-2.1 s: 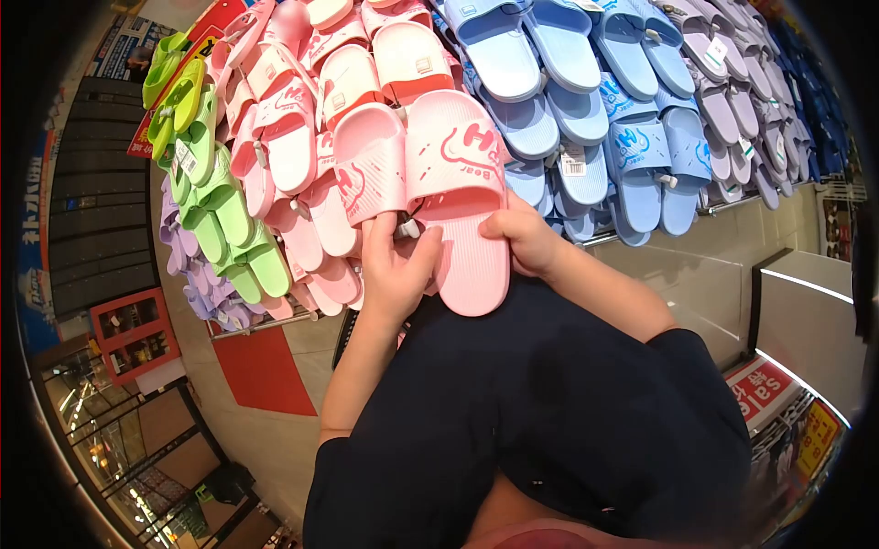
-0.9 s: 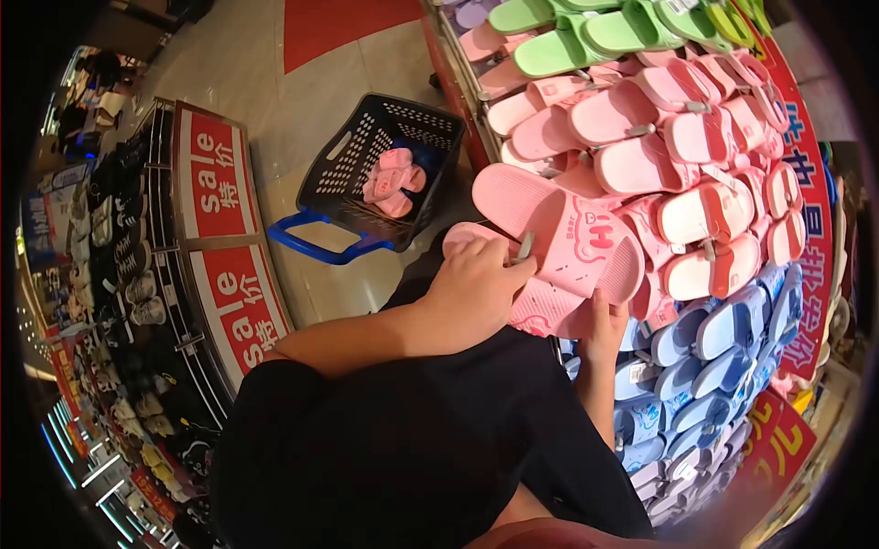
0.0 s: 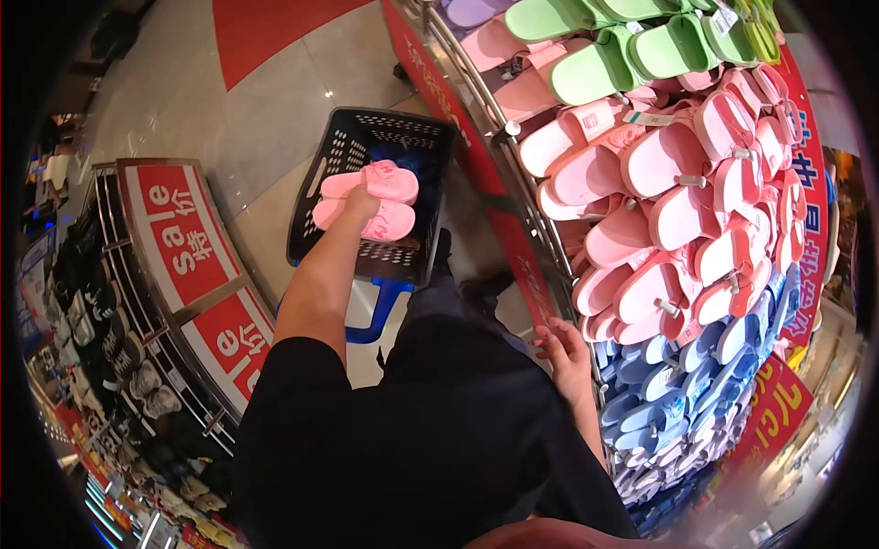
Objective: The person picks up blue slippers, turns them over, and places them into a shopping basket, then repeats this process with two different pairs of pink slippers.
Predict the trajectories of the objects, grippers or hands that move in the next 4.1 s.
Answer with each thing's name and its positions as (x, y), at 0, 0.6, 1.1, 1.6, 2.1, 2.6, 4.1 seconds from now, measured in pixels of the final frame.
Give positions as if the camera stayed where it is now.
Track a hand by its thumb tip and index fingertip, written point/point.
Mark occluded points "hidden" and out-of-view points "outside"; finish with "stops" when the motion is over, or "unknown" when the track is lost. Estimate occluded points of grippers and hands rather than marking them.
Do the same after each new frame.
pink slipper pair with bear print: (367, 202) (389, 200) (389, 200) (389, 200) (389, 200) (389, 200) hidden
pale pink slipper pair with square logo: (732, 272) (732, 272) (732, 272) (732, 272) (732, 272) (732, 272) (629, 282)
black shopping basket with blue handle: (371, 196) (371, 196) (382, 197) (388, 207) (399, 215) (385, 199) (418, 182)
left hand: (372, 200)/(371, 187) (387, 234)/(383, 222) (370, 318)/(348, 326) (367, 311)/(352, 319) (398, 290)/(382, 308) (382, 251)/(369, 264) (711, 324)/(722, 336)
right hand: (551, 336)/(549, 320) (570, 331)/(568, 316) (601, 323)/(594, 312) (629, 356)/(626, 334) (696, 337)/(697, 323) (756, 303)/(744, 271) (709, 401)/(707, 347)

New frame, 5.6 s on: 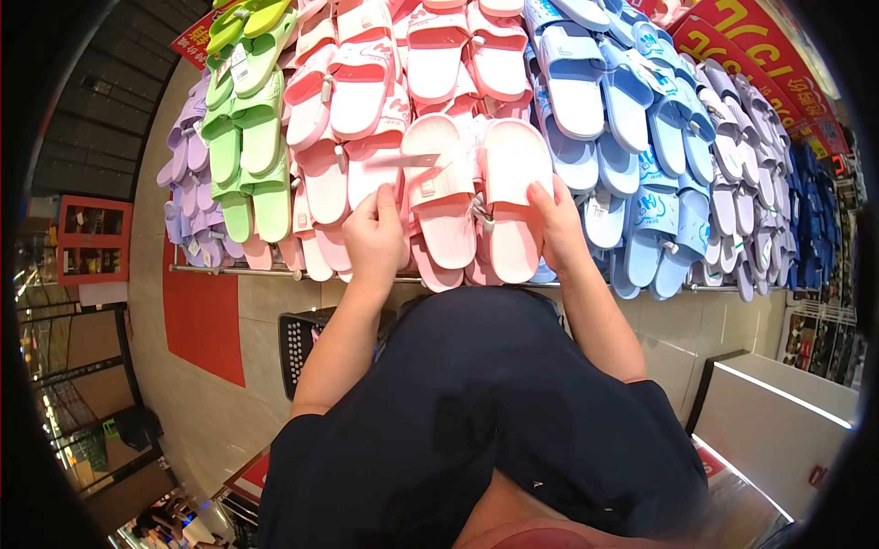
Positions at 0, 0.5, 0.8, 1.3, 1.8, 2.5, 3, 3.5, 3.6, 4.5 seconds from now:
pale pink slipper pair with square logo: (478, 195) (478, 187) (481, 161) (472, 151) (453, 184) (463, 199) (455, 222) (425, 271) (420, 269) (332, 345)
left hand: (390, 197)/(397, 201) (477, 221)/(456, 199) (488, 206)/(474, 164) (488, 170)/(501, 142) (464, 179)/(479, 147) (445, 214)/(440, 183) (447, 254)/(447, 230) (426, 318)/(420, 301) (419, 327)/(409, 305) (335, 369)/(318, 354)
right hand: (532, 185)/(529, 169) (533, 181)/(530, 159) (562, 212)/(587, 133) (568, 258)/(595, 152) (530, 238)/(552, 144) (636, 220)/(549, 157) (535, 236)/(524, 167) (475, 218)/(459, 198) (466, 218)/(449, 201) (345, 310)/(336, 299)

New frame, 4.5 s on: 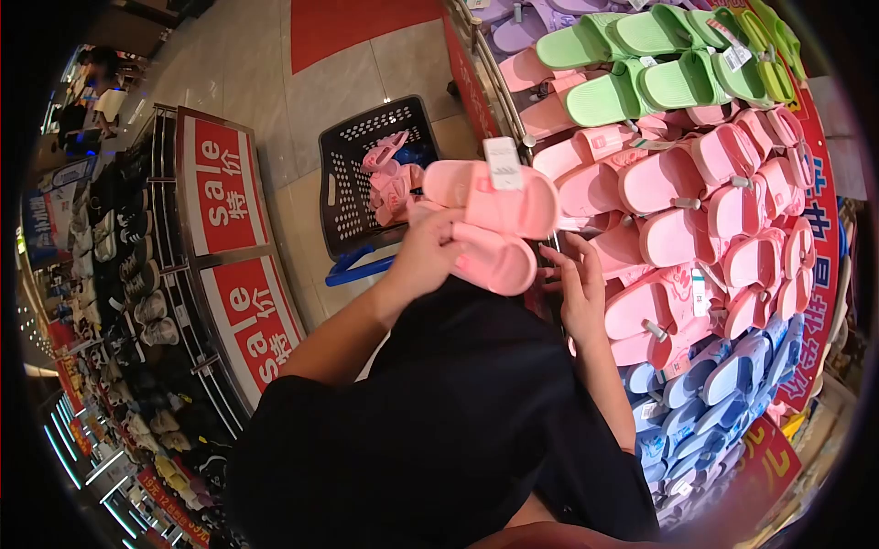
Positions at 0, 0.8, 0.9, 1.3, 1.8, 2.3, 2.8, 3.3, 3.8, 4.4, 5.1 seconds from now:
pale pink slipper pair with square logo: (483, 222) (391, 196) (403, 187) (415, 191) stops
pink slipper pair with bear print: (731, 181) (731, 181) (731, 181) (731, 181) (731, 181) (740, 190) (732, 328) (687, 385) (682, 366) (688, 352) (681, 287)
left hand: (466, 244)/(474, 215) (387, 192)/(381, 183) (393, 194)/(383, 183) (420, 188)/(422, 174) (596, 176)/(606, 160) (749, 201)/(739, 174) (726, 332)/(733, 321) (688, 333)/(701, 318) (713, 339)/(708, 331) (652, 347)/(650, 333) (681, 285)/(680, 307)
right hand: (565, 259)/(564, 235) (562, 277)/(558, 268) (560, 279)/(557, 269) (579, 295)/(576, 284) (608, 359)/(608, 348) (594, 403)/(598, 393) (621, 420)/(634, 402) (689, 437)/(700, 400) (696, 423)/(703, 382) (689, 419)/(706, 383) (632, 382)/(681, 364)

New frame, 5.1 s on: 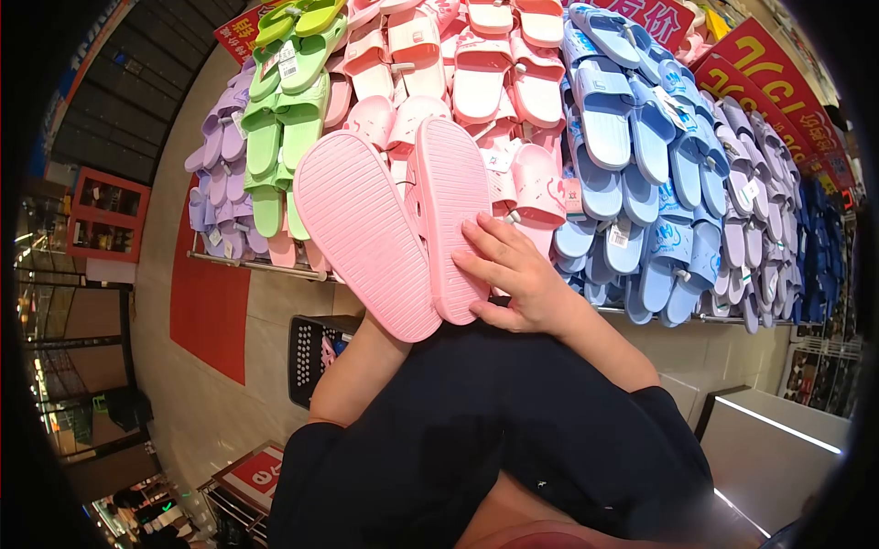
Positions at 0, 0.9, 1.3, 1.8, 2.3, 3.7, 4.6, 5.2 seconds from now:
pink slipper pair with bear print: (401, 226) (387, 215) (337, 210) (329, 232) (338, 263) (347, 392) (342, 359) (342, 359)
white price tag: hidden hidden (481, 306) (487, 285) (503, 292) hidden hidden hidden
left hand: (394, 230)/(430, 224) (389, 217)/(419, 213) (328, 208)/(357, 198) (309, 244)/(334, 233) (320, 284)/(345, 276) (331, 399)/(332, 404) (360, 375)/(358, 371) (383, 361)/(378, 359)
right hand: (476, 305)/(456, 254) (469, 310)/(485, 203) (474, 297)/(440, 287) (491, 257)/(449, 250) (487, 262)/(452, 269) (380, 324)/(374, 323) (419, 311)/(416, 305) (525, 277)/(518, 269)

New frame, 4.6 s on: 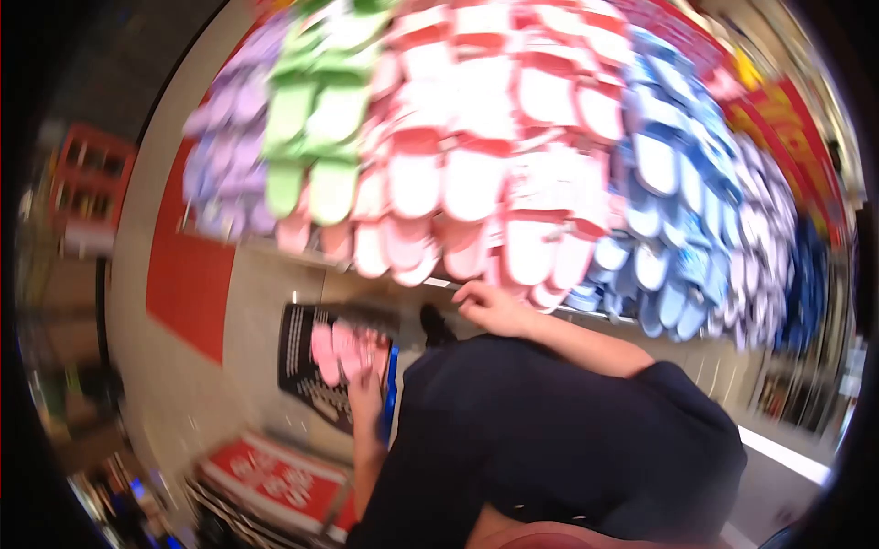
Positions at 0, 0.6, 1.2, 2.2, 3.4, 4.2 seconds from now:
pink slipper pair with bear print: (446, 165) (446, 165) (446, 165) (446, 165) (452, 142) (519, 213)
left hand: (373, 373)/(369, 368) (398, 358)/(390, 355) (482, 311)/(457, 312) (562, 241)/(528, 250) (463, 145)/(443, 150) (554, 222)/(563, 215)
right hand: (463, 312)/(457, 305) (577, 287)/(569, 279) (592, 306)/(591, 311) (596, 304)/(589, 302) (589, 295)/(590, 293) (624, 297)/(616, 297)

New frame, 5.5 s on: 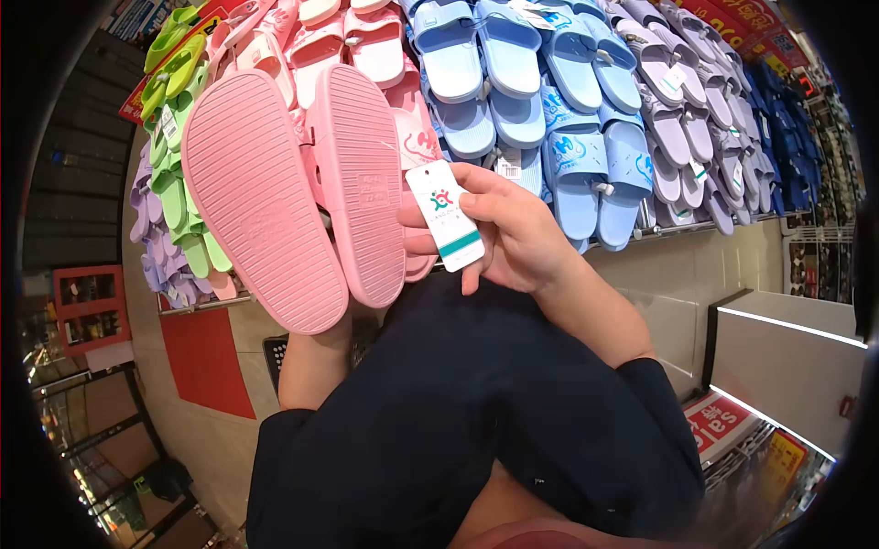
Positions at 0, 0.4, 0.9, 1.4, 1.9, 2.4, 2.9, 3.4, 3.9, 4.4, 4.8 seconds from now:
pink slipper pair with bear print: (305, 195) (311, 200) (321, 217) (321, 288) (364, 348) (306, 422) (313, 386) (309, 367) stops
white price tag: (445, 215) (463, 217) (491, 240) (453, 265) (387, 337) (374, 354) (380, 345) (385, 337) hidden hidden hidden
left hand: (330, 204)/(339, 190) (345, 202)/(354, 188) (355, 217)/(362, 202) (336, 293)/(337, 274) (319, 374)/(325, 366) (287, 426)/(294, 429) (291, 394)/(293, 396) (308, 375)/(312, 374) (318, 336)/(320, 331) (330, 329)/(333, 326) (319, 286)/(320, 279)
right hand: (467, 188)/(422, 173) (477, 181)/(440, 193) (485, 195)/(432, 247) (440, 229)/(402, 288) (391, 345)/(386, 343) (363, 347)/(361, 336) (364, 348)/(364, 338) (378, 333)/(378, 321) (444, 232)/(440, 224) (471, 247)/(471, 242) (464, 252)/(469, 244)

